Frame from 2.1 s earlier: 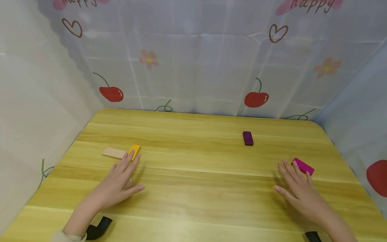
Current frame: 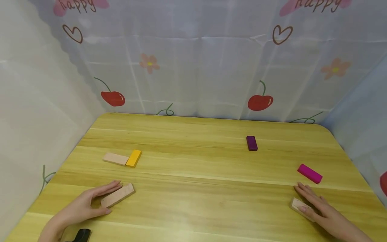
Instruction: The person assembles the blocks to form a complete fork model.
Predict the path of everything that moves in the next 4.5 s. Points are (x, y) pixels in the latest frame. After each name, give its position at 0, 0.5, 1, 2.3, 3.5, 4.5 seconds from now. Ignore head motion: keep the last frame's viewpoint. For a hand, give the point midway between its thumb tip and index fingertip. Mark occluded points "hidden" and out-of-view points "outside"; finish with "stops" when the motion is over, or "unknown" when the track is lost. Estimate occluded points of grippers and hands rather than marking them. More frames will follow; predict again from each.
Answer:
long plain wooden block: (118, 196) (117, 194) (118, 192) (144, 180) (209, 175) (209, 174)
left hand: (119, 195) (114, 193) (113, 190) (138, 170) (209, 161) (212, 166)

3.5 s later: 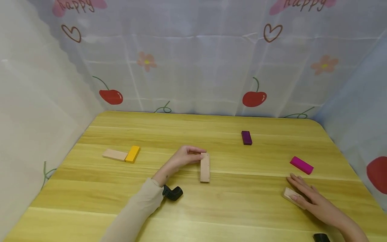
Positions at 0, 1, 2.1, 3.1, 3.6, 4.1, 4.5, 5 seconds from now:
left hand: (206, 155) (208, 159) (210, 161) (209, 161) (176, 144) (112, 140) (111, 151) (111, 153)
right hand: (291, 185) (292, 186) (291, 186) (230, 163) (206, 171) stops

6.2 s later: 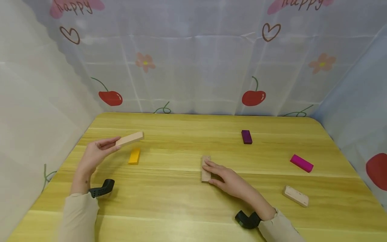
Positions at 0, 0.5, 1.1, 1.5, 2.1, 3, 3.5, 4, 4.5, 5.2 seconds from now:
pale wooden block: (129, 139) (187, 136) (204, 147) (205, 151) stops
speckled wooden block: (296, 196) (296, 196) (296, 196) (296, 196) (296, 196) (296, 196) (296, 196) (296, 193) (294, 185) (239, 173)
left hand: (122, 142) (179, 136) (197, 146) (199, 149) (201, 152) (208, 155) stops

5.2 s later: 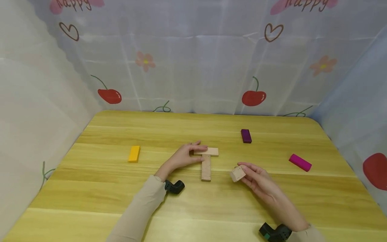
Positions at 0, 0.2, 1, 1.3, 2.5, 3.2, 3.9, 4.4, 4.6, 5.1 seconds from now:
speckled wooden block: (238, 173) (227, 181) (215, 192) (215, 192) (209, 192) (207, 192) stops
right hand: (241, 166) (228, 172) (215, 182) (215, 182) (213, 191) (212, 193) (210, 192) stops

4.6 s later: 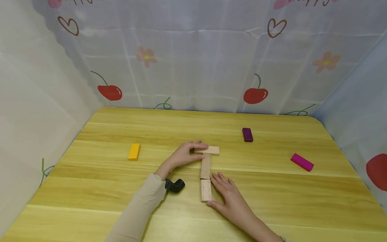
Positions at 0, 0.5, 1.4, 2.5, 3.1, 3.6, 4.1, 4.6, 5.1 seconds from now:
dark purple block: (247, 134) (247, 134) (247, 134) (247, 134) (248, 135) (248, 135) (243, 132) (226, 135) (222, 137)
left hand: (208, 152) (209, 153) (208, 155) (210, 170) unknown
right hand: (210, 189) (209, 189) (210, 189) (245, 148) (247, 134) (249, 134) (244, 132) (228, 135) (224, 137)

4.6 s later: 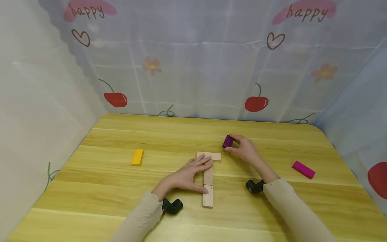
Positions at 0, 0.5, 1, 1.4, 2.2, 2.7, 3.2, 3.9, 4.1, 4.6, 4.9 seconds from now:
dark purple block: (228, 142) (224, 144) (223, 145) stops
magenta block: (304, 170) (304, 170) (304, 170) (304, 170) (304, 170) (304, 170) (304, 169) (302, 160) (292, 155) (247, 137) (224, 134)
right hand: (230, 142) (226, 144) (226, 145) (226, 145) (259, 142) (309, 166) (312, 173) (306, 162) (298, 154) (253, 135) (230, 130)

